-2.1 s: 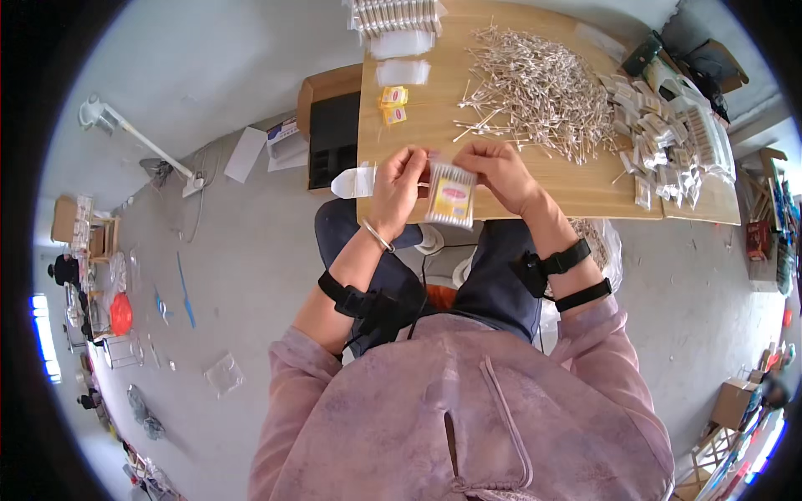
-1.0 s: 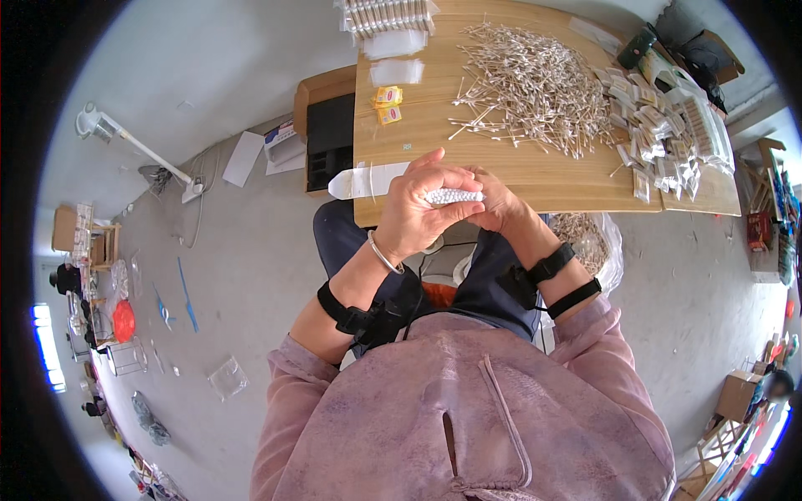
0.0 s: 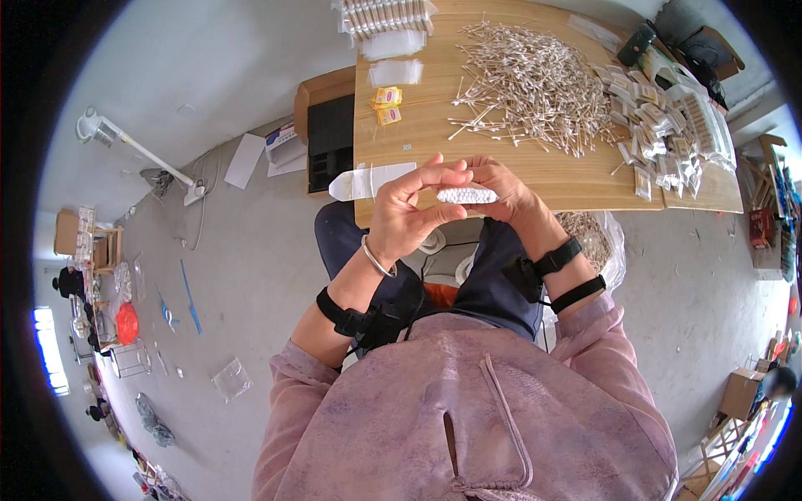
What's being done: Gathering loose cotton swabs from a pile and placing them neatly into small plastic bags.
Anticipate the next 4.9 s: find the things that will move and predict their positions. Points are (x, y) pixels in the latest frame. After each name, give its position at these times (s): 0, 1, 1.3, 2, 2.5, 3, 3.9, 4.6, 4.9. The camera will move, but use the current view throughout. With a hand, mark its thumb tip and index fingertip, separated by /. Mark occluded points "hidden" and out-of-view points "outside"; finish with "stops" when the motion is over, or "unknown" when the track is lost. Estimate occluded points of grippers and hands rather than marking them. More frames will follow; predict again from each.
small clear bag of cotton swabs with yellow label: (466, 195) (438, 192) (438, 191) (440, 189) (441, 194) stops
left hand: (467, 210)/(464, 183) (442, 198)/(438, 183) (443, 198)/(442, 189) (439, 193)/(439, 184) (440, 195)/(440, 192) (434, 191)/(441, 190) (434, 193)/(440, 192) (436, 200)/(443, 193) (433, 202)/(443, 191)
right hand: (452, 168)/(438, 174) (450, 194)/(448, 181) (450, 192)/(450, 184) (446, 195)/(446, 182) (449, 198)/(452, 194) (457, 191)/(456, 192) (452, 194)/(453, 193) (457, 203)/(453, 195) (464, 202)/(456, 191)

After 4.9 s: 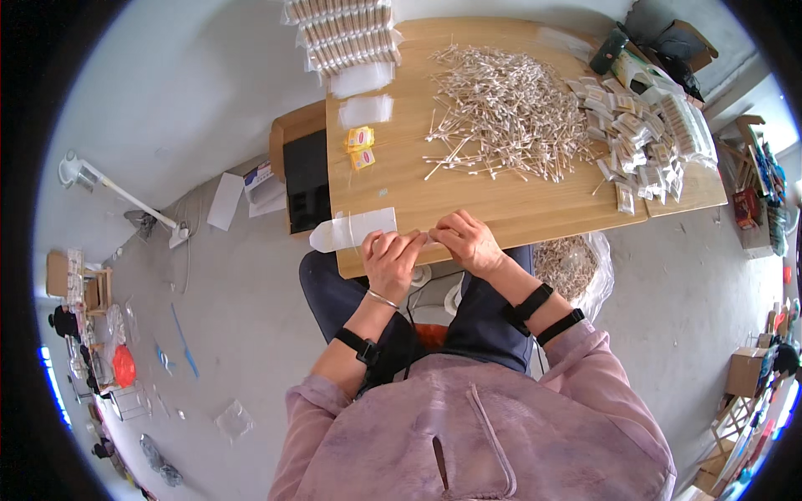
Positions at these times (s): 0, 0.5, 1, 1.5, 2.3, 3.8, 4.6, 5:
left hand: (413, 247)/(422, 235) (415, 245)/(419, 231) (416, 233)/(415, 227) (422, 238)/(417, 226) (411, 232)/(413, 228) (419, 225)/(412, 215) (431, 239)/(425, 222) (436, 241)/(425, 223)
right hand: (445, 243)/(435, 233) (443, 242)/(435, 233) (430, 229)/(434, 225) (431, 231)/(431, 228) (424, 234)/(427, 228) (426, 229)/(429, 213) (449, 213)/(441, 208) (438, 241)/(432, 219)

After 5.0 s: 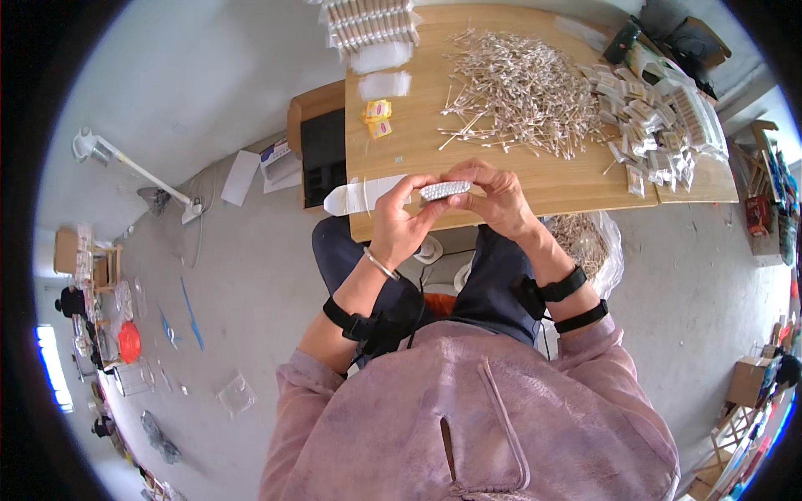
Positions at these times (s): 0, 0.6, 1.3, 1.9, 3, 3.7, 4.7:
small clear bag of cotton swabs with yellow label: (445, 190) (476, 208) hidden hidden hidden hidden hidden
left hand: (445, 203)/(435, 185) (420, 236)/(418, 219) (434, 214)/(436, 202) (454, 194)/(451, 180) (443, 204)/(435, 186) (467, 189)/(459, 177) (475, 169)/(468, 142)
right hand: (448, 203)/(442, 181) (483, 202)/(485, 193) (560, 234)/(564, 224) (537, 274)/(533, 272) (555, 264)/(565, 256) (608, 281)/(613, 274) (541, 61)/(566, 52)

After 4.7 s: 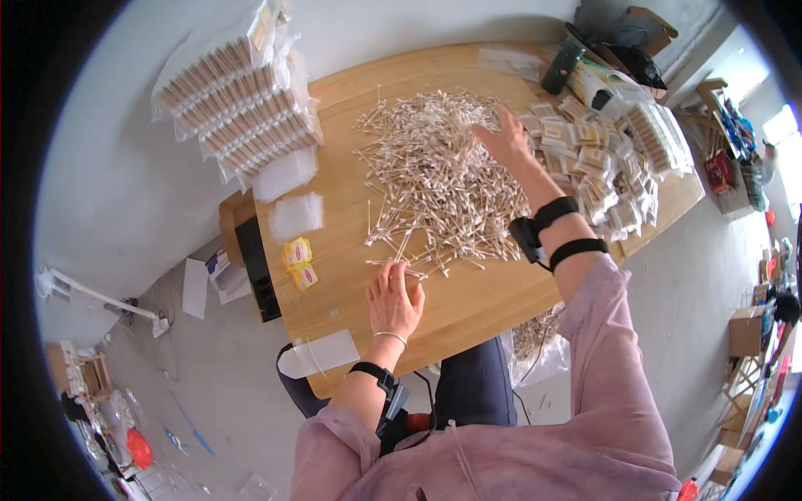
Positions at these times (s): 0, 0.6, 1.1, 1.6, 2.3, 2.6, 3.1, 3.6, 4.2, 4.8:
pile of loose cotton swabs: (445, 175) (442, 179) (437, 182) (435, 181) (440, 182) (440, 184) (432, 186) (433, 186) (437, 181) (424, 177)
right hand: (470, 129)/(499, 104) (453, 184)/(464, 144) (446, 153)/(464, 111) (437, 212)/(421, 166) (454, 156)/(448, 119) (448, 149)/(451, 92) (440, 142)/(450, 109) (400, 183)/(402, 131) (513, 181)/(536, 154) (465, 136)/(501, 118)

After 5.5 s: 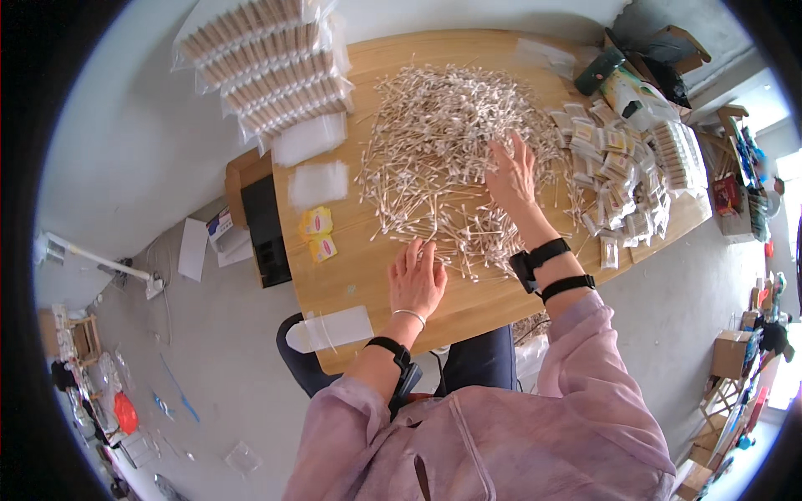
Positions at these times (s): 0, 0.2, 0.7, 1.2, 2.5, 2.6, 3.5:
pile of loose cotton swabs: (454, 157) (457, 154) (468, 150) (465, 141) (469, 140) (456, 144) (450, 145)
left hand: (439, 271)/(430, 246) (439, 269)/(429, 245) (440, 268)/(431, 245) (437, 267)/(429, 241) (441, 266)/(433, 240) (432, 265)/(425, 241) (449, 286)/(432, 253)
right hand: (485, 176)/(487, 146) (412, 217)/(398, 191) (485, 217)/(484, 174) (482, 173)/(481, 150) (493, 226)/(510, 195) (463, 259)/(479, 212) (488, 87)/(520, 71)

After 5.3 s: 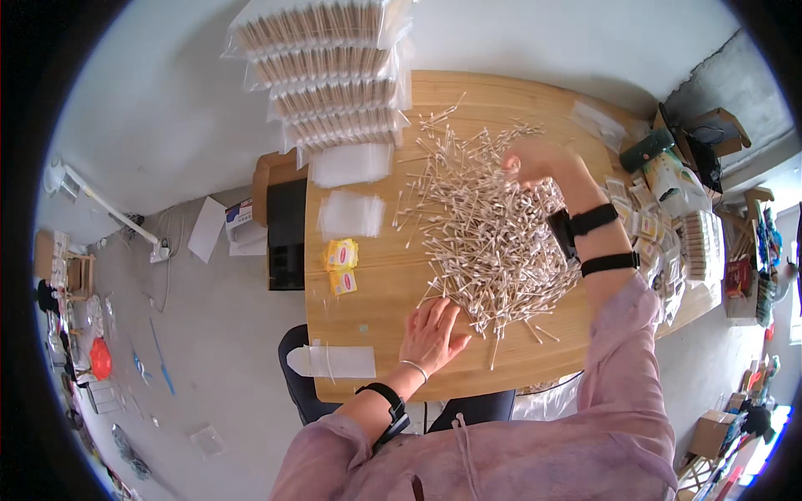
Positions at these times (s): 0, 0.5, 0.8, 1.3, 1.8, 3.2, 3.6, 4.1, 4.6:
pile of loose cotton swabs: (493, 225) (500, 222) (506, 226) (519, 223) (524, 229) (531, 231) stops
single wooden cotton swab: hidden hidden hidden hidden hidden hidden (400, 277) (412, 305) (411, 320)
left hand: (465, 338)/(455, 307) (474, 339)/(464, 309) (471, 336)/(461, 303) (471, 335)/(465, 304) (469, 329)/(464, 300) (433, 318)/(427, 290) (399, 289)/(396, 279) (407, 313)/(406, 311) (392, 268)/(400, 258)
right hand: (523, 181)/(510, 172) (428, 163)/(435, 133) (451, 228)/(451, 205) (468, 264)/(462, 241) (521, 270)/(529, 237) (502, 300)/(523, 281) (473, 323)/(500, 289) (494, 302)/(510, 286) (493, 302)/(509, 285)

